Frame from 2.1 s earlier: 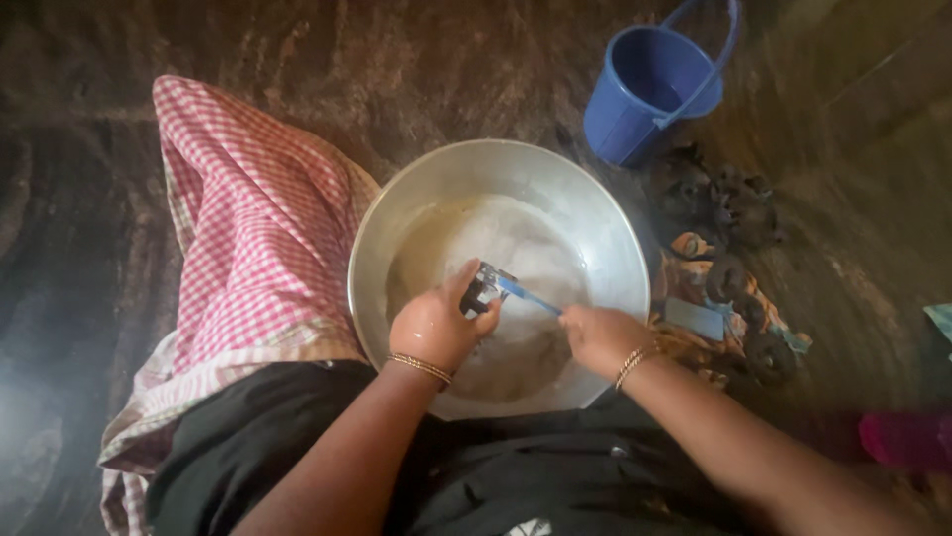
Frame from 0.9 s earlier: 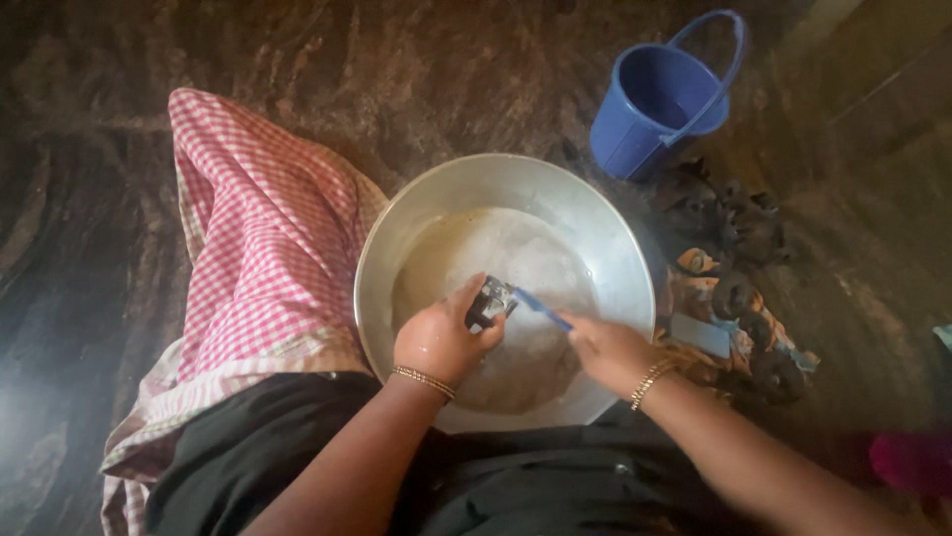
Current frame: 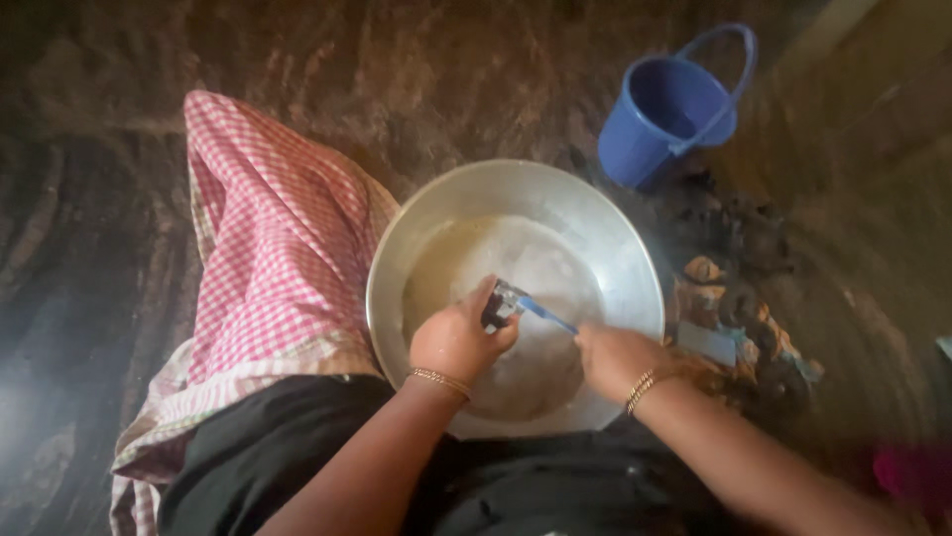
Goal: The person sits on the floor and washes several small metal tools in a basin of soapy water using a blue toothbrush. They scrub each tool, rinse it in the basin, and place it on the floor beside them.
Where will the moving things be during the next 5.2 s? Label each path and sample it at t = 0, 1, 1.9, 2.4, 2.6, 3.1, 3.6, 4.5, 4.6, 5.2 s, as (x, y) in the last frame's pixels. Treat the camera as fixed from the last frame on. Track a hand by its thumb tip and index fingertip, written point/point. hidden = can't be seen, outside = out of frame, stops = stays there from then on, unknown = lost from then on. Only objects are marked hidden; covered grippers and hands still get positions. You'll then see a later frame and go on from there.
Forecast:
blue toothbrush: (546, 313) (545, 310) (529, 307) (524, 303) (536, 307) (545, 299) (575, 279) (573, 286) (574, 298) (560, 320)
black metal tool with ring band: (501, 304) (504, 299) (504, 307) (501, 305) (500, 300) (498, 299) (487, 277) (465, 290) (473, 284) (476, 296)
left hand: (515, 316)/(492, 273) (517, 316)/(494, 274) (518, 321)/(496, 279) (517, 318)/(493, 274) (516, 314)/(493, 271) (513, 310)/(492, 271) (508, 324)/(498, 266) (447, 334)/(448, 300) (460, 330)/(453, 301) (476, 350)/(492, 337)
right hand: (584, 343)/(582, 343) (583, 343)/(583, 342) (565, 329)/(559, 324) (562, 326)/(558, 324) (576, 333)/(578, 335) (580, 324)/(586, 328) (601, 307)/(601, 305) (606, 318)/(597, 310) (599, 333)/(583, 320) (592, 335)/(575, 322)

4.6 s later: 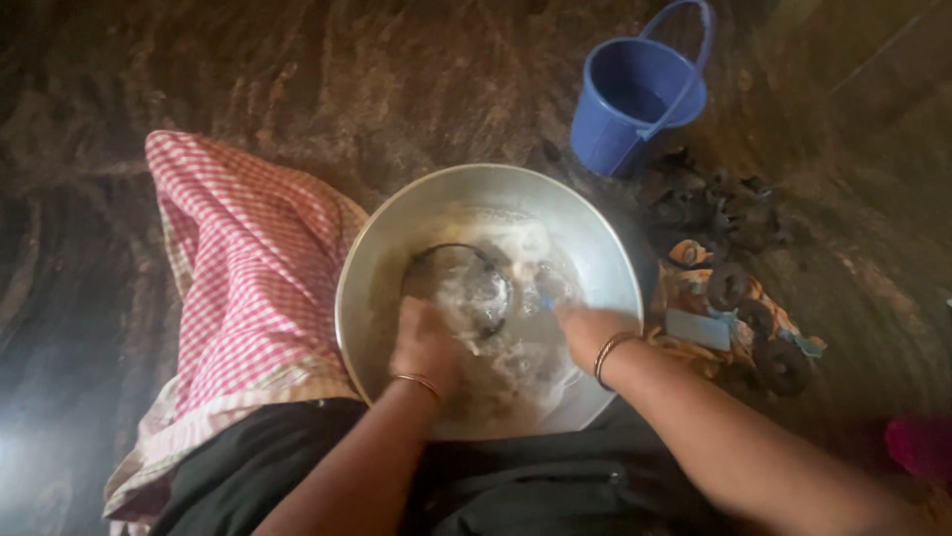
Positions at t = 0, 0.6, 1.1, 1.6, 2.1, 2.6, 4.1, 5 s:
blue toothbrush: (547, 298) (536, 321) (573, 268) (563, 264) (689, 319) (674, 331) (500, 297) (499, 308)
black metal tool with ring band: (454, 295) (454, 306) (495, 327) (462, 289) (488, 292) (491, 296) (447, 296) (445, 286)
left hand: (445, 341)/(436, 313) (459, 359)/(475, 345) (485, 338)/(483, 315) (446, 300)/(432, 302) (477, 296)/(459, 303) (482, 296)/(463, 297) (423, 307)/(421, 319) (449, 295)/(427, 305)
right hand: (575, 330)/(559, 319) (567, 333)/(551, 322) (593, 303)/(593, 286) (607, 300)/(603, 290) (718, 358)/(712, 349) (680, 355)/(678, 356) (537, 327)/(531, 329) (527, 331)/(524, 338)

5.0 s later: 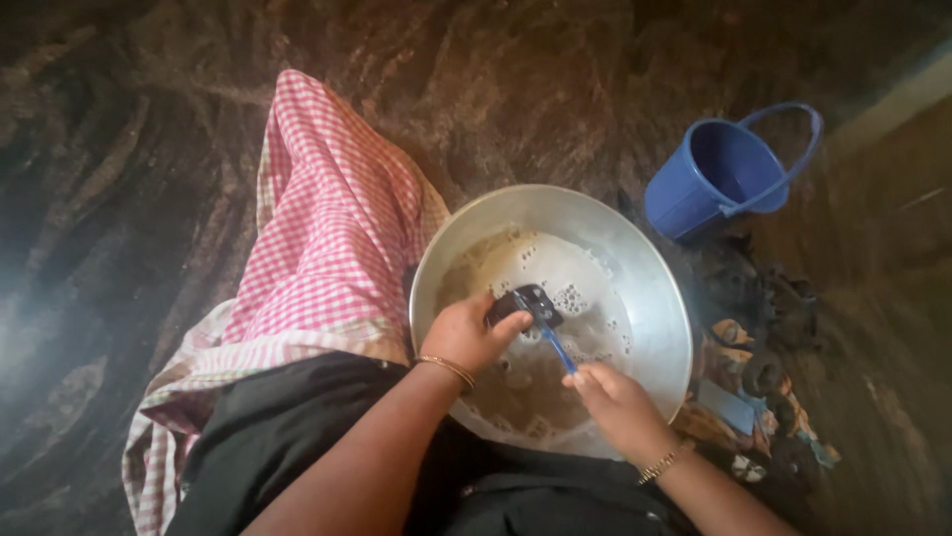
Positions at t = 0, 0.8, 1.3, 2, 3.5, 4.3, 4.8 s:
blue toothbrush: (555, 342) (561, 337) (586, 345) (584, 349) (593, 353) (576, 346) (559, 345)
black metal tool with ring band: (524, 307) (541, 351) (537, 351) (539, 354) (542, 354) (544, 352) (549, 358)
left hand: (529, 318)/(496, 318) (536, 380)/(513, 346) (538, 381)/(516, 349) (542, 388)/(516, 353) (551, 385)/(527, 347) (549, 388)/(526, 351) (542, 386)/(518, 352)
right hand: (579, 374)/(568, 378) (609, 356)/(609, 361) (615, 354)/(613, 369) (610, 356)/(611, 364) (615, 360)/(620, 372) (607, 355)/(610, 366) (601, 355)/(600, 354)

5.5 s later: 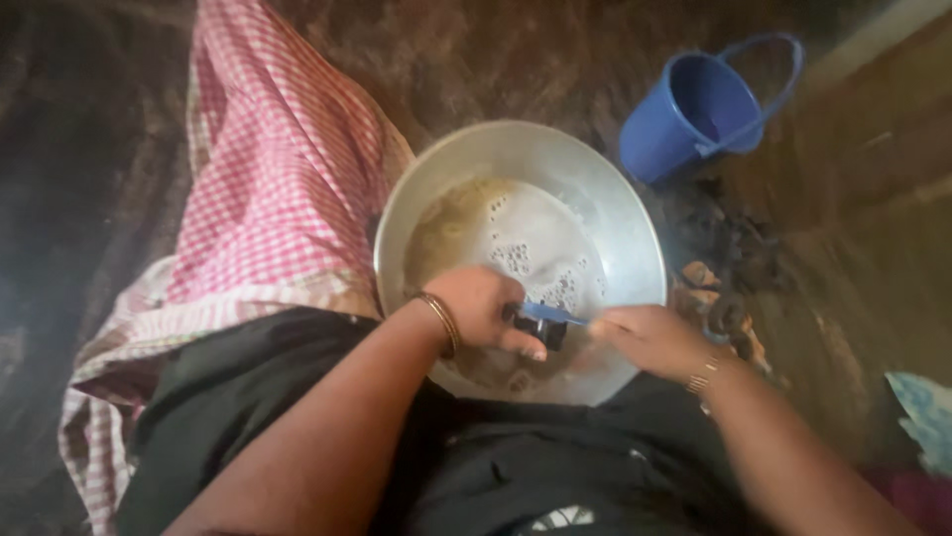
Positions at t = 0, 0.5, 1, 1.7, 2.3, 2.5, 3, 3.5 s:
black metal tool with ring band: (538, 328) (537, 329) (531, 312) (530, 302) stops
left hand: (535, 356)/(501, 317) (533, 360)/(499, 324) (531, 344)/(502, 304) (542, 332)/(501, 309) (545, 332)/(498, 312) (547, 334)/(498, 313) (545, 335)/(502, 313) (539, 338)/(497, 309)
right hand: (602, 325)/(604, 334) (600, 340)/(604, 347) (599, 341)/(589, 353) (570, 332)/(573, 361) (577, 337)/(579, 359) (573, 336)/(576, 360) (569, 341)/(573, 355) (572, 347)/(575, 362)

